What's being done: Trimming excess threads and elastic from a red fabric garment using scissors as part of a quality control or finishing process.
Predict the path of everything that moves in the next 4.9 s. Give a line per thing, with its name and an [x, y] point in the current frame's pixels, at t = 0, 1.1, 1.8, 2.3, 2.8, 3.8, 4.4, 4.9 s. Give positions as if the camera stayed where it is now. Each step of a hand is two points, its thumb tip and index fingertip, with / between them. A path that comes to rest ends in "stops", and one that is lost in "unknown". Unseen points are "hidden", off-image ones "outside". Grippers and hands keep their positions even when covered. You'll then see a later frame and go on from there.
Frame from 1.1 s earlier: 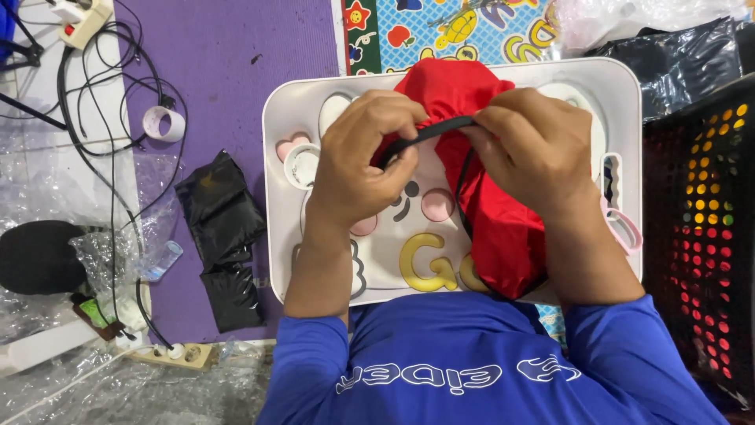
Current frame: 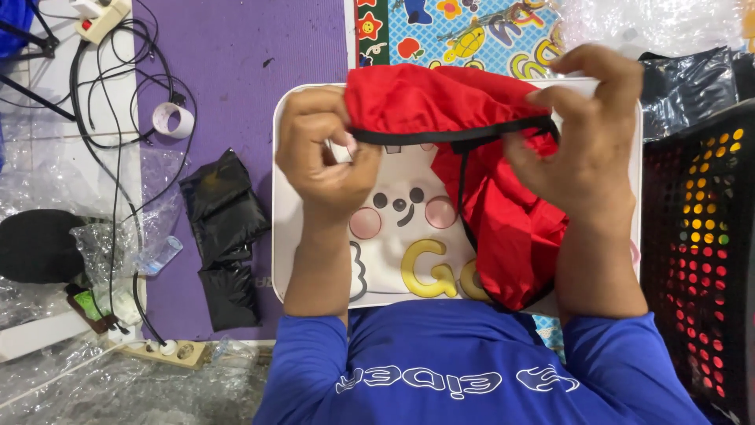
red fabric garment with black trim: [484, 165] [489, 174] [484, 185] [479, 187] [480, 193] [437, 127] [468, 147] [446, 151]
left hand: [363, 130]/[343, 147] [406, 116]/[422, 111] [357, 100]/[359, 137] [390, 111]/[409, 103] [422, 140]/[418, 147] [369, 107]/[370, 97] [345, 101]/[345, 132] [445, 131]/[444, 121]
right hand: [519, 125]/[542, 97] [549, 112]/[536, 106] [562, 107]/[553, 119] [527, 103]/[530, 104] [473, 144]/[514, 116] [598, 89]/[595, 87] [641, 75]/[640, 93] [503, 122]/[541, 83]

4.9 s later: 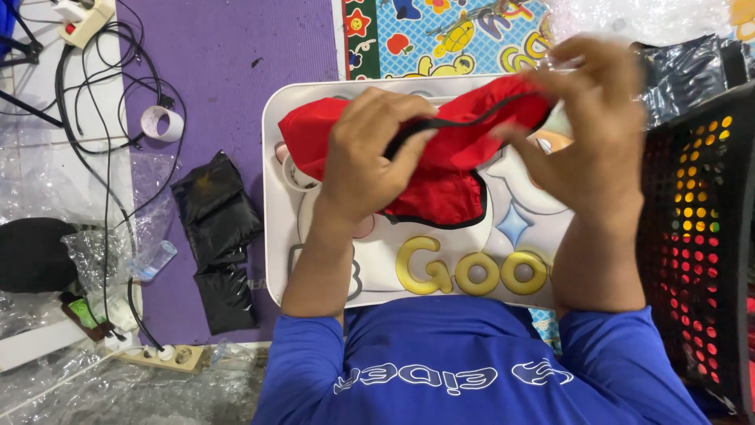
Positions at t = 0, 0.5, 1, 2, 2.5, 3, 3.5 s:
red fabric garment with black trim: [434, 148] [462, 134] [453, 107] [454, 140] [447, 126] [453, 130] [451, 142]
left hand: [432, 127]/[430, 117] [444, 135]/[440, 114] [403, 122]/[403, 145] [432, 130]/[424, 100] [444, 135]/[455, 125] [444, 143]/[452, 125] [421, 143]/[434, 123]
right hand: [490, 116]/[527, 75] [562, 106]/[559, 101] [592, 89]/[592, 94] [532, 98]/[526, 99] [528, 102]/[532, 98] [515, 101]/[520, 105] [528, 110]/[521, 98]

